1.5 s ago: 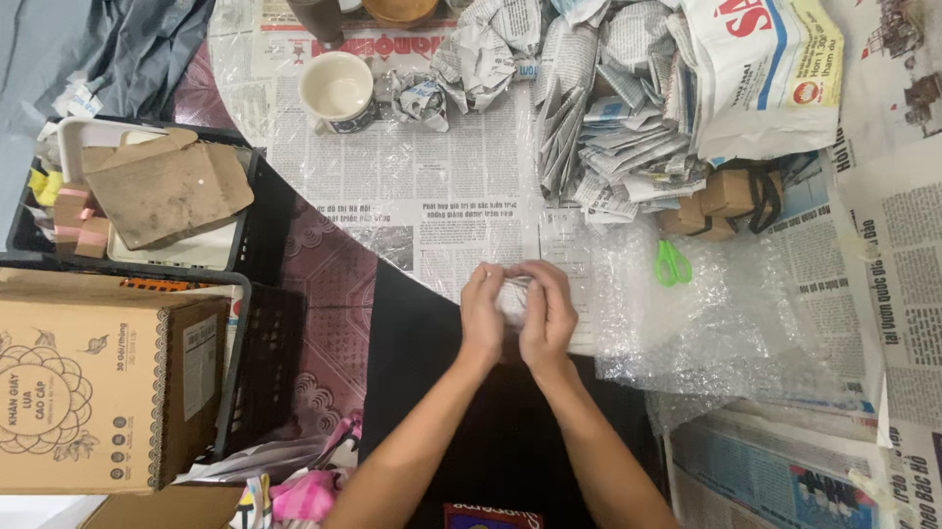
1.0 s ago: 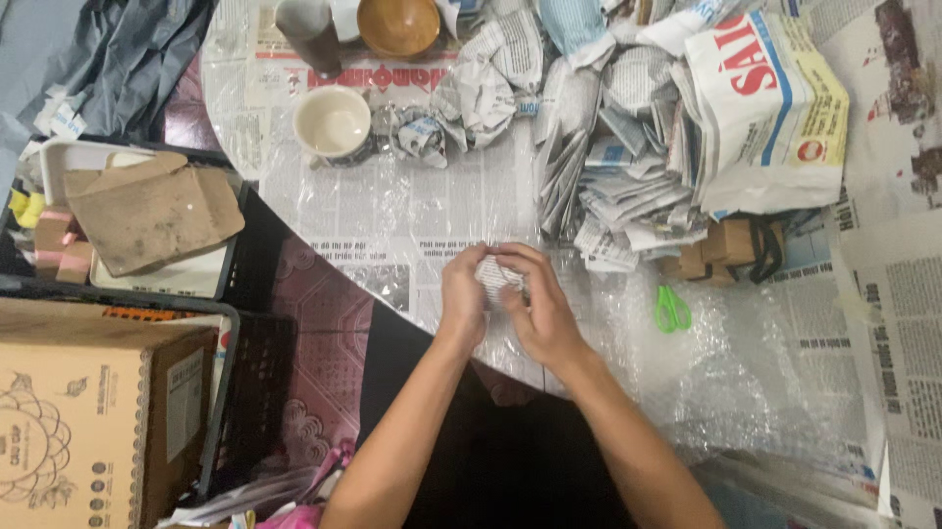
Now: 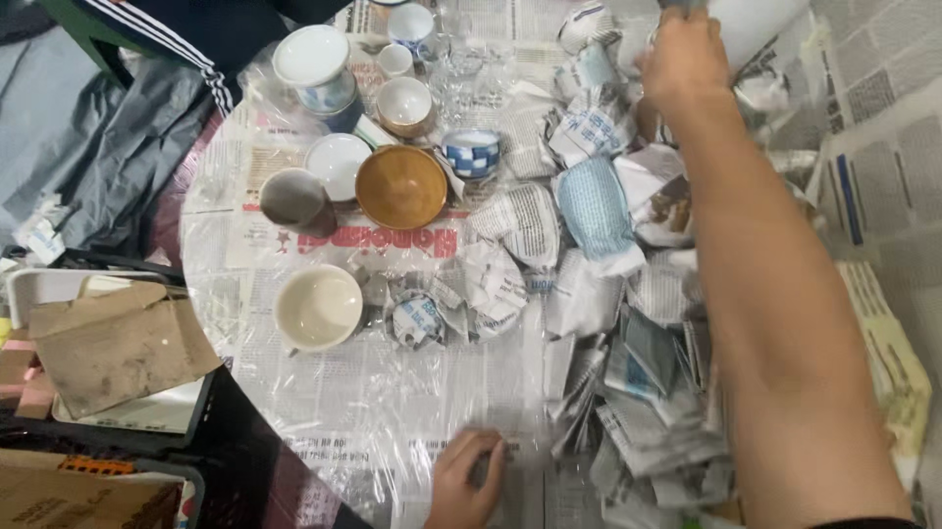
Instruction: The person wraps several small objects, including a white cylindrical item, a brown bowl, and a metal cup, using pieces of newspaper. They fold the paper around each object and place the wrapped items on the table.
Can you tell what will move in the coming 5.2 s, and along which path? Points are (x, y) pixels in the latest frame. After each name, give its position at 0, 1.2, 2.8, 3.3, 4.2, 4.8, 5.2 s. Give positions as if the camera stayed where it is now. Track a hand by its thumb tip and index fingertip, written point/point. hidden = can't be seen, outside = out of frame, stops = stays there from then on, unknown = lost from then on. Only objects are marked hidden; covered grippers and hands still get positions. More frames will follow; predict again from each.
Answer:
brown bowl: (400, 187) (400, 187) hidden outside outside outside outside
newspaper sheet with red masthead: (882, 353) (882, 353) (882, 353) (882, 353) (775, 452) outside outside
left hand: (503, 450)/(503, 455) (487, 445)/(491, 444) (416, 323)/(408, 319) outside outside outside outside
right hand: (637, 69)/(668, 31) (500, 353)/(488, 323) (489, 484)/(488, 459) outside outside outside outside

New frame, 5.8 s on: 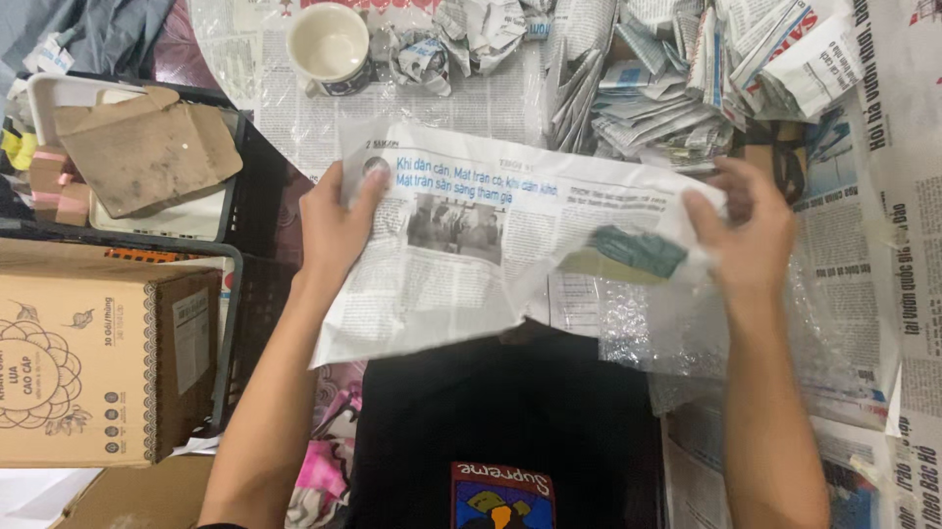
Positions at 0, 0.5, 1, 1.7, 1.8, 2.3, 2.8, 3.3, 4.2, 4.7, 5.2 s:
brown bowl: (495, 230) (495, 230) (495, 230) (523, 219) (514, 233) (517, 245) (520, 239) hidden hidden hidden hidden
newspaper sheet with red masthead: (518, 242) (488, 273) (478, 349) (501, 312) (516, 300) (523, 229) (533, 239) (554, 240) (534, 232) (533, 242) (538, 248)
left hand: (381, 176)/(368, 169) (409, 268)/(377, 202) (401, 380)/(371, 292) (393, 278)/(366, 243) (397, 258)/(372, 226) (404, 218)/(402, 202) (437, 267)/(416, 217) (489, 250)/(457, 195) (482, 248)/(456, 189) (482, 233)/(485, 195) (485, 233)/(483, 192)
right hand: (687, 199)/(716, 161) (580, 341)/(564, 302) (555, 245)/(584, 207) (577, 206)/(578, 193) (567, 216)/(568, 203) (553, 236)/(556, 236) (547, 240)/(552, 224) (550, 249)/(551, 228) (506, 296)/(500, 262) (507, 280)/(506, 255) (510, 295)/(505, 263)

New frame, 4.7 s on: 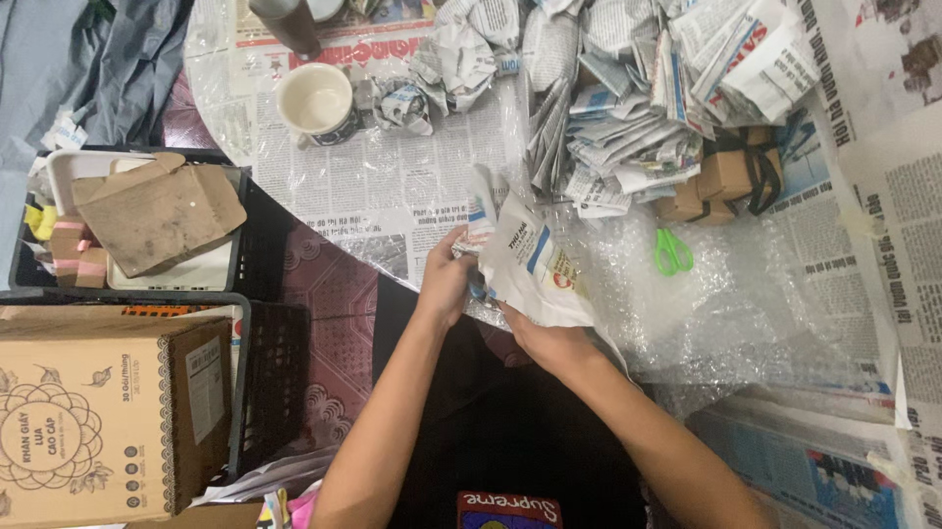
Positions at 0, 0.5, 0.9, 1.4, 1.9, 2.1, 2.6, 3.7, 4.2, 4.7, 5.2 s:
newspaper sheet with red masthead: (530, 264) (536, 269) (558, 269) (575, 271) (578, 260) (581, 261) (587, 271) (585, 253) (590, 252) (580, 242) (570, 251)
left hand: (477, 260)/(478, 223) (480, 259)/(476, 220) (474, 263)/(491, 220) (478, 259)/(496, 229) (480, 259)/(492, 242) (490, 257)/(495, 240) (485, 245)/(482, 212) (501, 241)/(509, 211) (507, 251)/(512, 226) (495, 239)/(485, 225) (505, 246)/(517, 217)
right hand: (504, 304)/(500, 280) (508, 319)/(500, 287) (521, 277)/(551, 201) (525, 245)/(506, 201) (516, 272)/(514, 259) (510, 290)/(509, 271) (499, 295)/(501, 263) (540, 299)/(512, 275) (533, 294)/(522, 268) (549, 287)/(518, 270) (543, 292)/(526, 262)

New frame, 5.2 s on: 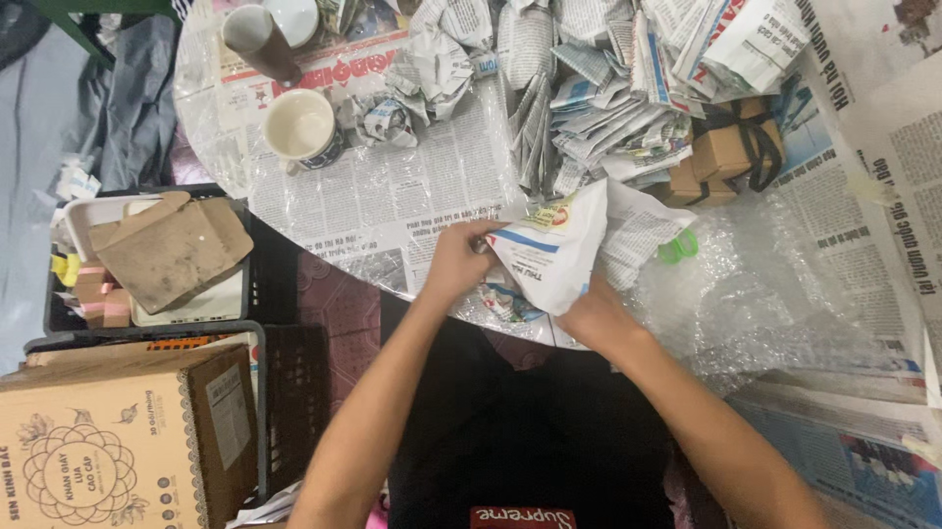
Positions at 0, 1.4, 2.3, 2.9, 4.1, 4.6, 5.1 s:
newspaper sheet with red masthead: (567, 253) (551, 268) (529, 268) (528, 262) (534, 263) (528, 278) (523, 284)
left hand: (500, 253)/(510, 222) (502, 270)/(504, 236) (498, 280)/(489, 256) (499, 269)/(499, 244) (508, 256)/(521, 225) (507, 252)/(521, 243) (496, 264)/(520, 257)
right hand: (541, 298)/(521, 269) (596, 279)/(615, 247) (538, 261)/(546, 236) (541, 256)/(537, 243) (546, 259)/(538, 238) (528, 269)/(529, 238) (534, 318)/(521, 292)

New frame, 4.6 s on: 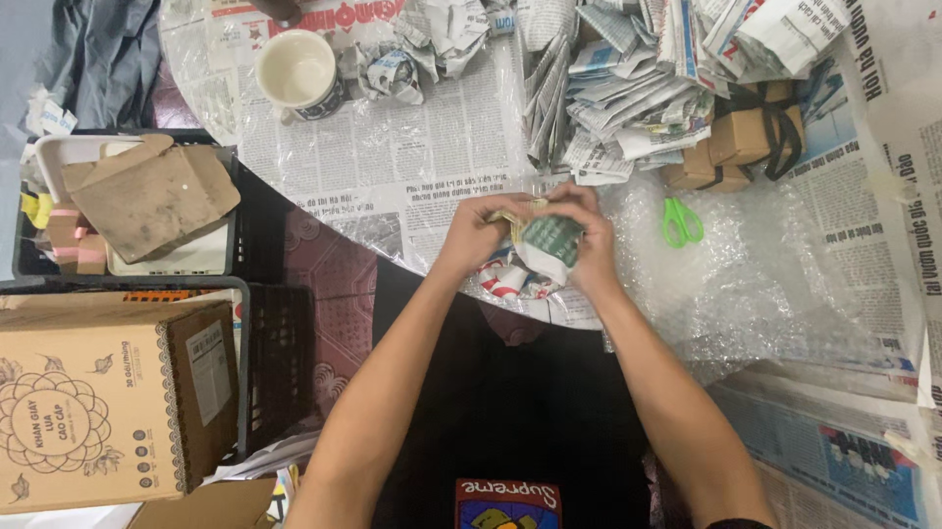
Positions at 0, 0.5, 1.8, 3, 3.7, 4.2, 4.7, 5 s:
newspaper sheet with red masthead: (533, 253) (529, 258) (534, 236) (546, 255) (554, 268) (532, 272) (573, 339) (559, 319)
left hand: (513, 226)/(528, 216) (502, 237)/(527, 231) (487, 268)/(521, 228) (509, 205)/(516, 242) (505, 228)/(524, 251) (486, 250)/(490, 276) (505, 352)/(535, 330) (508, 291)/(502, 320)
right hand: (534, 244)/(538, 212) (538, 293)/(527, 266) (531, 290)/(541, 254) (592, 213)/(575, 247) (606, 216)/(582, 263) (570, 257)/(557, 253) (658, 320)/(635, 353) (631, 286)/(592, 309)

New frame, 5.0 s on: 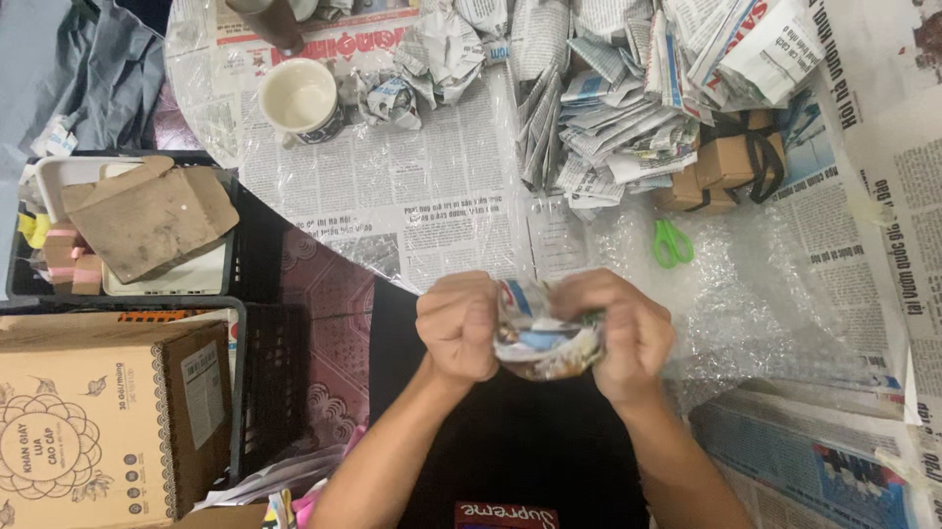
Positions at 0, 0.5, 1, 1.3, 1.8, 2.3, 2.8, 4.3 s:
newspaper sheet with red masthead: (545, 332) (550, 310) (514, 242) (509, 201) (513, 179) (517, 136) (509, 136) (511, 164)
left hand: (495, 306)/(490, 334) (500, 264)/(509, 287) (454, 198)/(479, 237) (458, 147)/(478, 190) (454, 142)/(497, 156) (481, 149)/(490, 179) (454, 110)/(478, 129) (439, 136)/(506, 150)
right hand: (612, 300)/(575, 322) (606, 263)/(584, 281) (576, 202)/(552, 216) (514, 196)/(522, 204) (571, 151)/(550, 188) (569, 83)/(528, 105) (561, 121)/(559, 145) (548, 188)/(531, 156)

